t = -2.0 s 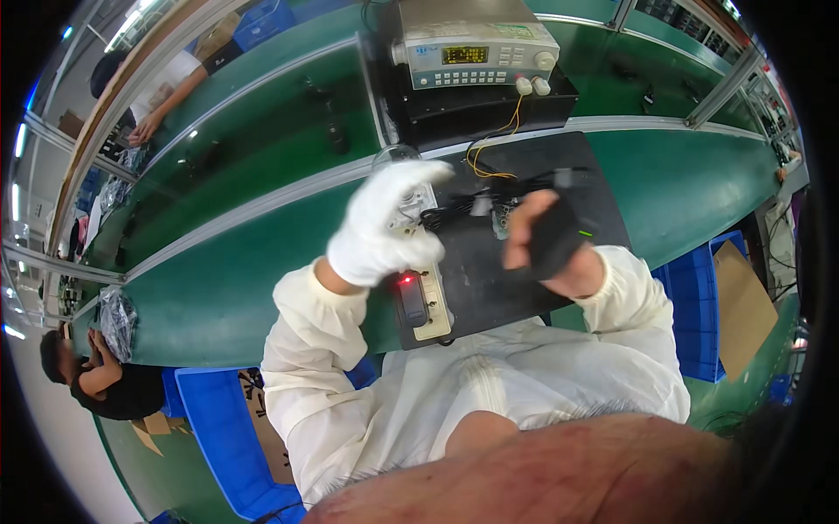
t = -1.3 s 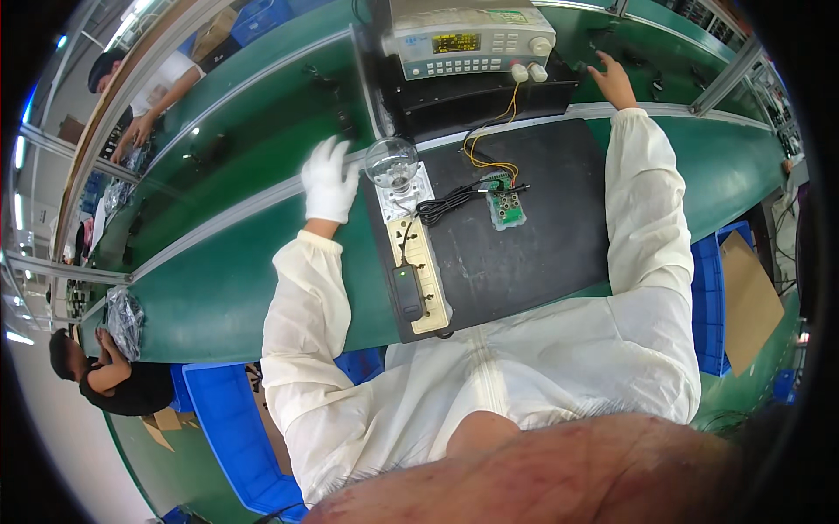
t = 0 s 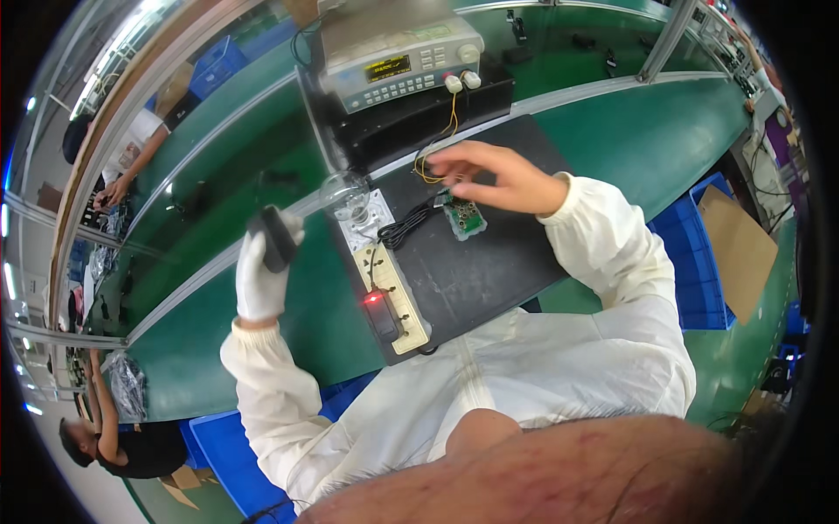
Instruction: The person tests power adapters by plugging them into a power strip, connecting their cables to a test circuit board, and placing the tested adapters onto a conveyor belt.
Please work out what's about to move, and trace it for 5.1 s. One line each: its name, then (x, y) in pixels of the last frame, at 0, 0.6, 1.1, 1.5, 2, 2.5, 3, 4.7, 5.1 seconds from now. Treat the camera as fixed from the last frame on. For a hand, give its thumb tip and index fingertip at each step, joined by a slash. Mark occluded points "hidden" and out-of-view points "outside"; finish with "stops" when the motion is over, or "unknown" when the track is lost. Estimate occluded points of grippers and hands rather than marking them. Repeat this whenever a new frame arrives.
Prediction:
black power adapter with cable: (381, 317) (381, 317) (381, 317) (381, 317) (381, 317) (385, 315) (336, 401) (533, 54) (533, 54)
black power adapter with cable: (273, 238) (266, 308) (352, 266) (362, 259) (360, 257) stops
left hand: (254, 234)/(275, 206) (216, 295)/(248, 245) (333, 243)/(344, 233) (346, 236)/(348, 228) (341, 239)/(348, 232) (421, 336)/(381, 284) (350, 337)/(343, 340) (303, 259)/(287, 242) (272, 174)/(240, 170)
right hand: (461, 193)/(436, 159) (447, 286)/(445, 298) (473, 263)/(473, 280) (464, 263)/(462, 256) (465, 202)/(465, 194) (464, 188)/(458, 177) (459, 207)/(457, 198) (526, 96)/(525, 73) (507, 245)/(495, 232)

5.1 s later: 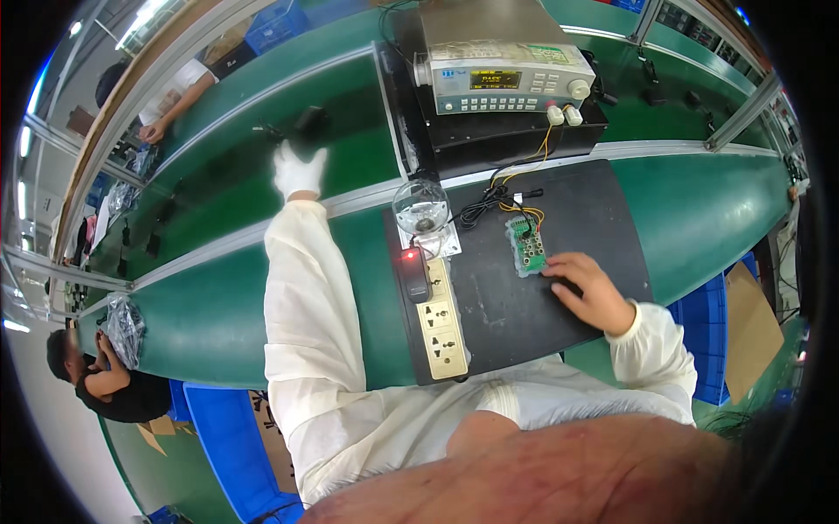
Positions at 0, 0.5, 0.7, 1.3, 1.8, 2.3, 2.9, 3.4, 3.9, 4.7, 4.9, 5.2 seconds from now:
black power adapter with cable: (414, 274) (414, 274) (414, 274) (414, 274) (414, 274) (414, 274) (414, 274) (414, 274) (414, 274) (410, 270) (410, 270) (356, 300)
black power adapter with cable: (311, 121) (320, 113) (294, 140) (465, 489) (660, 473) (448, 363) (411, 348) (430, 342) stops
left hand: (324, 151)/(289, 139) (331, 133)/(315, 125) (307, 152)/(293, 137) (259, 305)/(267, 263) (404, 336)/(384, 247) (450, 372)/(433, 329) (397, 353)/(387, 312) (425, 333)/(412, 306) (427, 326)/(397, 277) (441, 295)/(408, 234) (445, 293)/(413, 239) (369, 336)/(347, 254)
right hand: (562, 290)/(554, 275) (560, 306)/(554, 287) (551, 301)/(542, 285) (488, 353)/(495, 304) (468, 354)/(442, 350) (465, 364)/(473, 326) (517, 310)/(514, 299) (548, 286)/(547, 272) (564, 268)/(568, 259) (537, 230)/(535, 220) (536, 228)/(533, 217) (529, 234)/(524, 222)

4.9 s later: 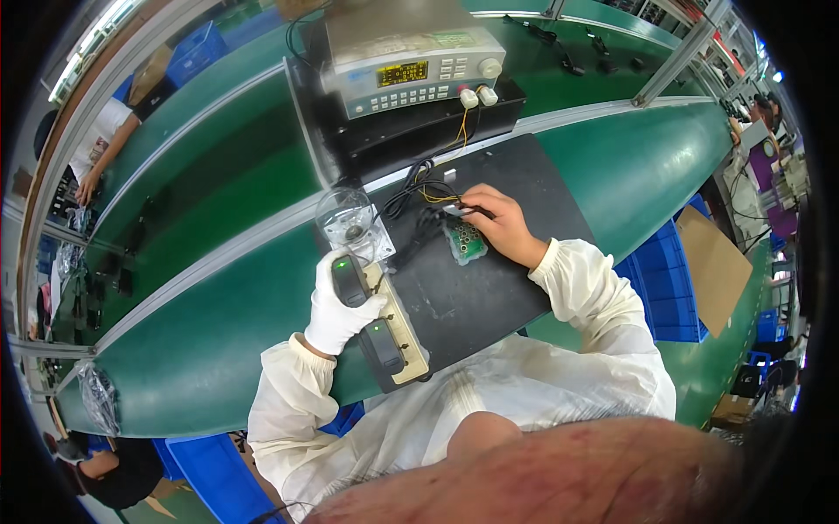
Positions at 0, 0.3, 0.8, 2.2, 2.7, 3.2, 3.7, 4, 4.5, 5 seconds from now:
black power adapter with cable: (349, 280) (298, 323) (255, 481) (525, 74) (557, 77) stops
black power adapter with cable: (383, 343) (385, 347) (388, 351) (396, 370) (392, 360) (379, 412) (626, 294) (610, 93) (517, 97) hidden
left hand: (388, 297)/(346, 248) (316, 355)/(280, 276) (299, 517)/(205, 449) (404, 377)/(365, 327) (416, 359)/(370, 312) (380, 381)/(305, 338) (444, 387)/(422, 305) (349, 318)/(310, 277) (257, 289)/(230, 271) (187, 246)/(163, 249)
right hand: (469, 213)/(463, 203) (463, 221)/(456, 210) (459, 232)/(455, 213) (536, 85)/(538, 77) (461, 227)/(461, 213) (464, 246)/(450, 210) (550, 297)/(539, 232) (615, 89)/(611, 81) (514, 112)/(521, 93) (500, 288)/(483, 273)

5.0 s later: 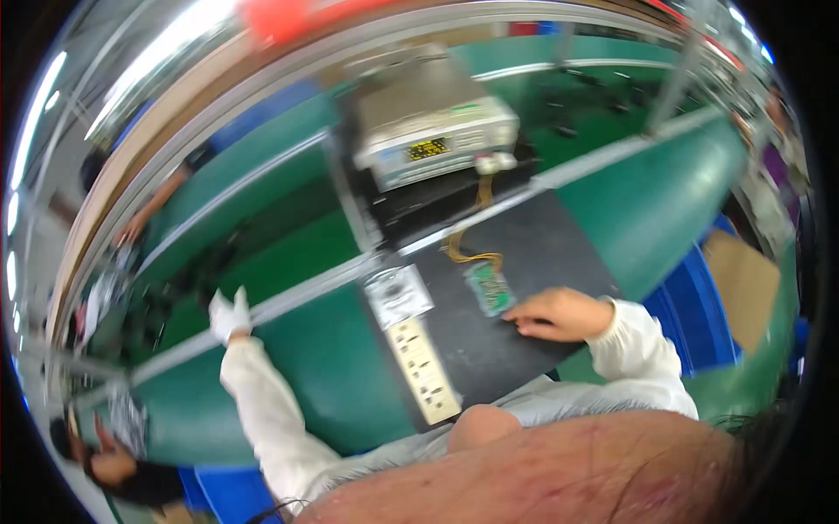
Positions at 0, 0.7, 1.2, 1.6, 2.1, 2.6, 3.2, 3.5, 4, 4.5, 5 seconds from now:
black power adapter with cable: hidden (194, 274) (201, 306) (265, 337) (434, 448) (460, 455) (391, 349) (406, 339) (400, 327) stops
left hand: (244, 290)/(219, 290) (231, 284)/(211, 270) (194, 303)/(196, 299) (242, 325)/(244, 297) (379, 409)/(422, 408) (414, 439)/(464, 413) (368, 325)/(384, 310) (393, 311)/(402, 304) (396, 302)/(404, 301) (413, 327)/(396, 301) (415, 333)/(393, 305)
right hand: (529, 332)/(514, 320) (495, 346)/(494, 344) (487, 341)/(486, 338) (488, 355)/(479, 346) (465, 388)/(442, 343) (452, 382)/(456, 314) (488, 345)/(477, 363) (472, 373)/(458, 378) (496, 272)/(489, 268) (495, 270)/(490, 261) (500, 286)/(493, 273)

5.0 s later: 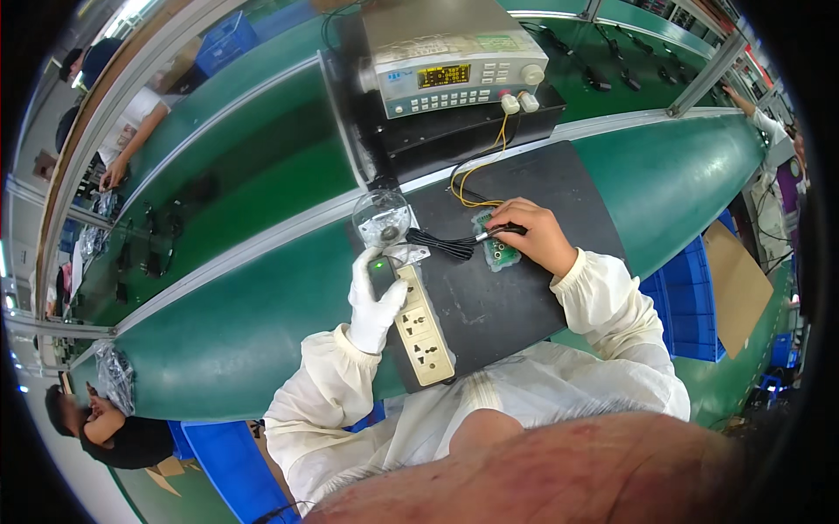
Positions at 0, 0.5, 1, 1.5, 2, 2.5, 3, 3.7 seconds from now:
black power adapter with cable: (381, 278) (382, 278) (381, 279) (381, 278) (384, 281) (385, 292) (469, 362) (602, 71)
left hand: (403, 284)/(379, 251) (405, 283)/(383, 250) (405, 283)/(383, 250) (406, 284)/(384, 251) (420, 287)/(376, 246) (415, 286)/(382, 250) (493, 351)/(477, 275) (366, 326)/(334, 298)
right hand: (500, 238)/(495, 223) (505, 242)/(505, 227) (512, 228)/(506, 220) (506, 230)/(500, 217) (503, 232)/(497, 222) (509, 224)/(488, 216) (483, 334)/(445, 275) (596, 74)/(607, 69)

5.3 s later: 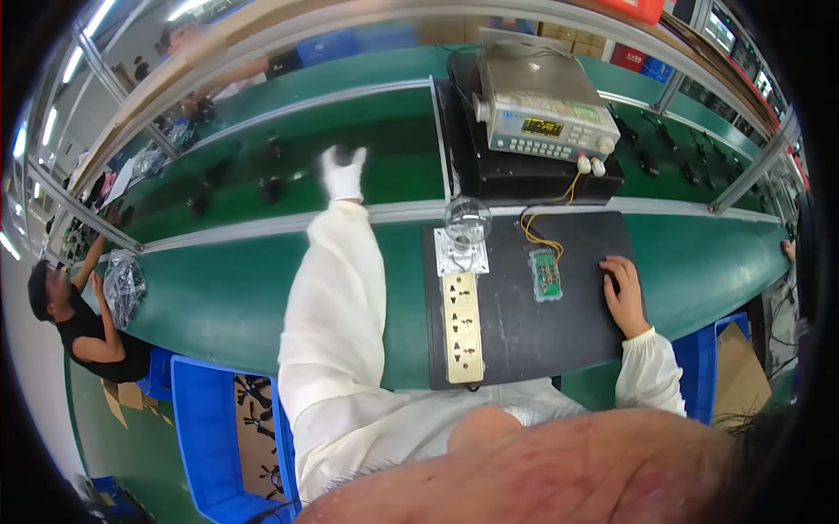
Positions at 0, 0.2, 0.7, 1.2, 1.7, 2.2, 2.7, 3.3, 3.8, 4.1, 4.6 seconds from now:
black power adapter with cable: (343, 157) (359, 161) (503, 241) (560, 318) (494, 301) (498, 269) (492, 268) (475, 274) stops
black power adapter with cable: (271, 190) (271, 190) (271, 190) (271, 190) (271, 190) (271, 190) (271, 190) (271, 190) (271, 190) (347, 157) (352, 175)
left hand: (358, 149)/(334, 144) (388, 161)/(351, 132) (454, 287)/(417, 184) (444, 328)/(455, 299) (431, 278)/(448, 256) (438, 251)/(451, 247) (453, 252)/(455, 244) (454, 254)/(463, 251) (380, 199)/(368, 177) (361, 171)/(348, 154) (327, 162)/(335, 154)
right hand: (612, 278)/(607, 265) (592, 271)/(588, 252) (491, 338)/(458, 322) (597, 333)/(543, 307) (546, 316)/(519, 324) (540, 345)/(524, 352) (569, 266)/(561, 266) (559, 263)/(555, 254) (555, 270)/(556, 262) (565, 264)/(560, 257) (577, 253)/(566, 252)

